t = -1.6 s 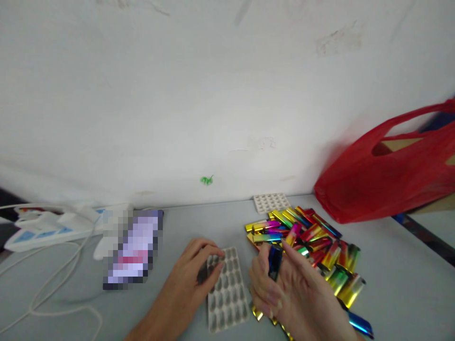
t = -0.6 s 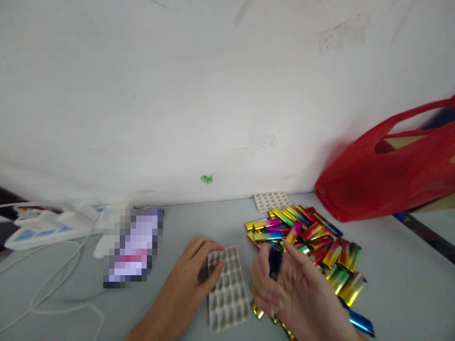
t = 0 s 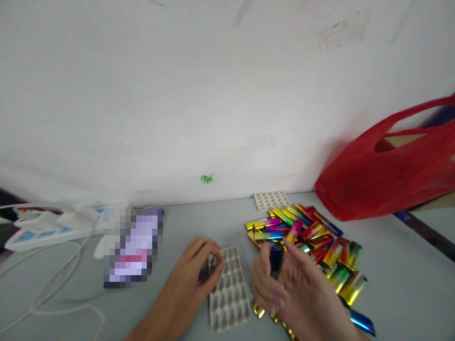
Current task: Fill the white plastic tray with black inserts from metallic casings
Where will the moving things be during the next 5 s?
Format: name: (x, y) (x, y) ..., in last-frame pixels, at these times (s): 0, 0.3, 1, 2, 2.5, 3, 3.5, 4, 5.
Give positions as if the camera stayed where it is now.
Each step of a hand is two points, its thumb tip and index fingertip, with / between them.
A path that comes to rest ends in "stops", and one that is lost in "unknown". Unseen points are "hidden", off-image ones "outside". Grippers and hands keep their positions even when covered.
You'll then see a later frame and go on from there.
blue and gold metallic lighter: (276, 261) (276, 261) (284, 260) (215, 252) (211, 254) (213, 255) (211, 256) (213, 259) (212, 260)
blue and gold metallic lighter: (269, 236) (269, 236) (269, 236) (269, 236) (269, 236) (269, 236) (266, 237) (266, 230) (270, 245)
left hand: (220, 261)/(222, 264) (220, 261)/(219, 267) (220, 260)/(222, 260) (226, 260)/(223, 249) stops
right hand: (283, 240)/(270, 272) (283, 240)/(270, 272) (285, 240)/(289, 281) (210, 256)/(210, 252) (208, 266)/(209, 253) (270, 228)/(268, 224) (268, 239)/(266, 234) (266, 233)/(264, 231) (283, 229)/(260, 233)

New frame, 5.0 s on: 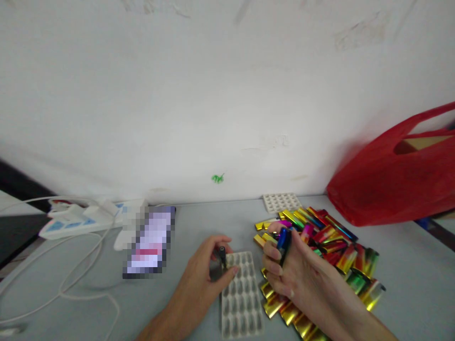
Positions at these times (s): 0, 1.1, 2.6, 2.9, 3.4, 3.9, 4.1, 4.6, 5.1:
white plastic tray: (240, 294) (242, 294) (241, 294) (244, 298) (243, 301) (244, 305) (243, 306) (244, 304) (242, 294)
blue and gold metallic lighter: (223, 258) (223, 257) (223, 257) (226, 259) (231, 261) (232, 262) (229, 261) (232, 261) (228, 255)
blue and gold metallic lighter: (283, 244) (290, 257) (288, 258) (273, 260) (252, 264) (246, 267) (243, 260) (239, 261) (234, 255)
left hand: (233, 266)/(231, 244) (233, 265)/(232, 244) (232, 268)/(232, 246) (235, 269)/(234, 259) (236, 274)/(238, 264) (239, 275)/(240, 263) (239, 275)/(241, 264) (239, 273)/(239, 268) (237, 264)/(225, 269)
right hand: (295, 229)/(272, 233) (290, 241)/(298, 277) (285, 239)/(288, 274) (274, 245)/(258, 251) (254, 269)/(249, 261) (249, 275)/(245, 264) (244, 268)/(243, 263) (277, 289)/(272, 278) (266, 304)/(271, 309)

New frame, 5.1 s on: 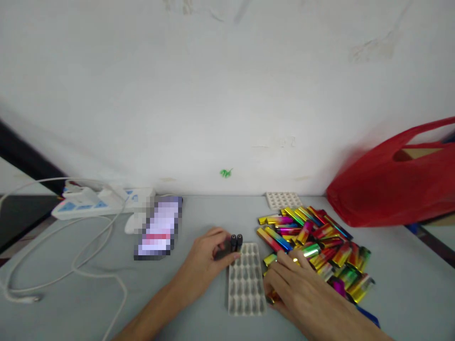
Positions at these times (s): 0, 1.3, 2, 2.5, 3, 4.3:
red and gold metallic lighter: (274, 294) (267, 244) (271, 243) (272, 248) hidden (245, 247)
right hand: (266, 291)/(271, 295) (265, 230)/(256, 248) (270, 227)/(274, 259) (268, 231)/(276, 263) unknown

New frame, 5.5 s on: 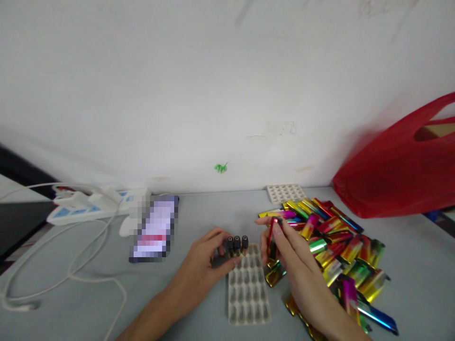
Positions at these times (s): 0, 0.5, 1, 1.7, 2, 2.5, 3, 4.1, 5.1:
red and gold metallic lighter: (272, 241) (277, 250) (272, 251) (267, 249) (259, 246) (250, 244) stops
blue and gold metallic lighter: (278, 231) (278, 231) (278, 231) hidden hidden hidden (277, 233) (272, 237) (285, 240)
right hand: (272, 223)/(259, 228) (269, 234)/(282, 267) (265, 233)/(276, 268) (270, 229)/(260, 255) (259, 240)/(252, 246) (252, 248)/(242, 241) (279, 233)/(282, 231) (270, 230)/(260, 237) (282, 220)/(288, 260)

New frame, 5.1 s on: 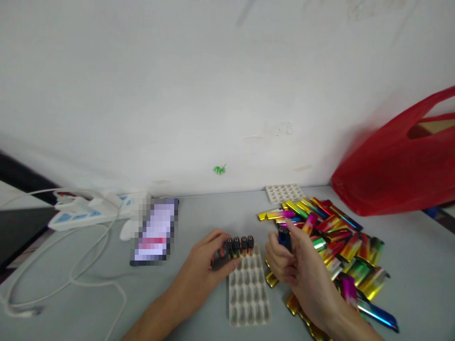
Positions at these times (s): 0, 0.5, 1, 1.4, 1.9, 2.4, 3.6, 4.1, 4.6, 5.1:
white plastic tray: (248, 285) (248, 285) (248, 285) (248, 285) (248, 285) (248, 285) (248, 285) (248, 285) (251, 289) (252, 295)
blue and gold metallic lighter: (230, 248) (230, 248) (230, 248) (230, 248) (230, 248) (230, 248) (230, 248) (230, 248) (228, 253) (220, 269)
blue and gold metallic lighter: (237, 247) (237, 247) (237, 247) (237, 247) (237, 247) (237, 247) (237, 247) (237, 247) (234, 250) (226, 263)
red and gold metallic lighter: (244, 246) (244, 246) (244, 246) (244, 246) (244, 246) (244, 246) (244, 246) (244, 246) (241, 249) (232, 259)
red and gold metallic lighter: (250, 245) (250, 245) (250, 245) (250, 245) (250, 245) (250, 245) (250, 245) (250, 245) (248, 247) (238, 254)
blue and gold metallic lighter: (284, 240) (281, 241) (284, 242) (274, 243) (260, 236) (258, 240) (257, 244) (257, 244) (255, 247) (244, 249)
magenta and gold metallic lighter: hidden hidden hidden hidden hidden hidden hidden (278, 226) (274, 234) (282, 232)
left hand: (238, 259)/(239, 255) (238, 258)/(237, 255) (238, 259)/(238, 254) (238, 258)/(240, 254) (238, 258)/(236, 257) (238, 258)/(236, 255) (240, 258)/(239, 250) (239, 258)/(238, 249) (238, 261)/(238, 243) (233, 281)/(244, 238)
right hand: (280, 220)/(287, 260) (277, 223)/(282, 258) (278, 225)/(286, 257) (275, 222)/(266, 234) (265, 233)/(257, 228) (265, 238)/(255, 235) (284, 231)/(278, 214) (283, 230)/(267, 223) (268, 225)/(265, 217) (281, 214)/(275, 223)

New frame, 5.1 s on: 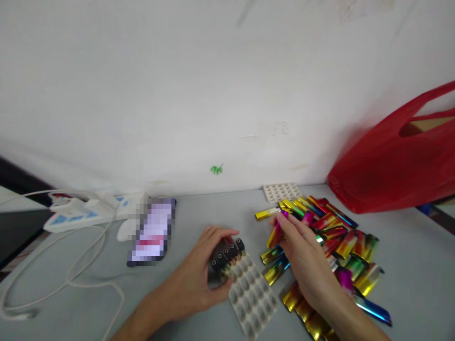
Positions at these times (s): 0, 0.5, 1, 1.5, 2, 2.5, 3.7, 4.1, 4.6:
white plastic tray: (249, 293) (244, 297) (239, 294) (251, 292) (256, 296) (255, 295) (254, 302) stops
blue and gold metallic lighter: (217, 268) (212, 273) (202, 291) (218, 296) (223, 300) (221, 301) (220, 303) stops
blue and gold metallic lighter: (223, 262) (219, 268) (206, 281) (221, 285) (226, 290) (226, 289) (225, 292) stops
red and gold metallic lighter: (229, 258) (226, 262) (211, 271) (225, 275) (230, 278) (229, 278) (228, 280) stops
red and gold metallic lighter: (235, 253) (232, 256) (215, 263) (228, 265) (232, 269) stops
blue and gold metallic lighter: (241, 247) (238, 251) (220, 255) (231, 254) (235, 258) (235, 259) stops
magenta and gold metallic lighter: (278, 230) (278, 248) (280, 235) (278, 239) (274, 248) (273, 245) (250, 256) (246, 259) (246, 268)
left hand: (230, 280)/(241, 237) (233, 321)/(237, 232) (229, 319)/(236, 232) (241, 321)/(242, 232) (246, 325)/(244, 232) (248, 328)/(245, 233) (242, 329)/(249, 243) stops
right hand: (277, 213)/(271, 221) (265, 220)/(262, 232) (276, 213)/(278, 244) (278, 218)/(282, 255) (267, 228)/(275, 262) (271, 222)/(274, 259) (247, 240)/(248, 257) (245, 262)/(246, 267) (254, 272)/(250, 267)

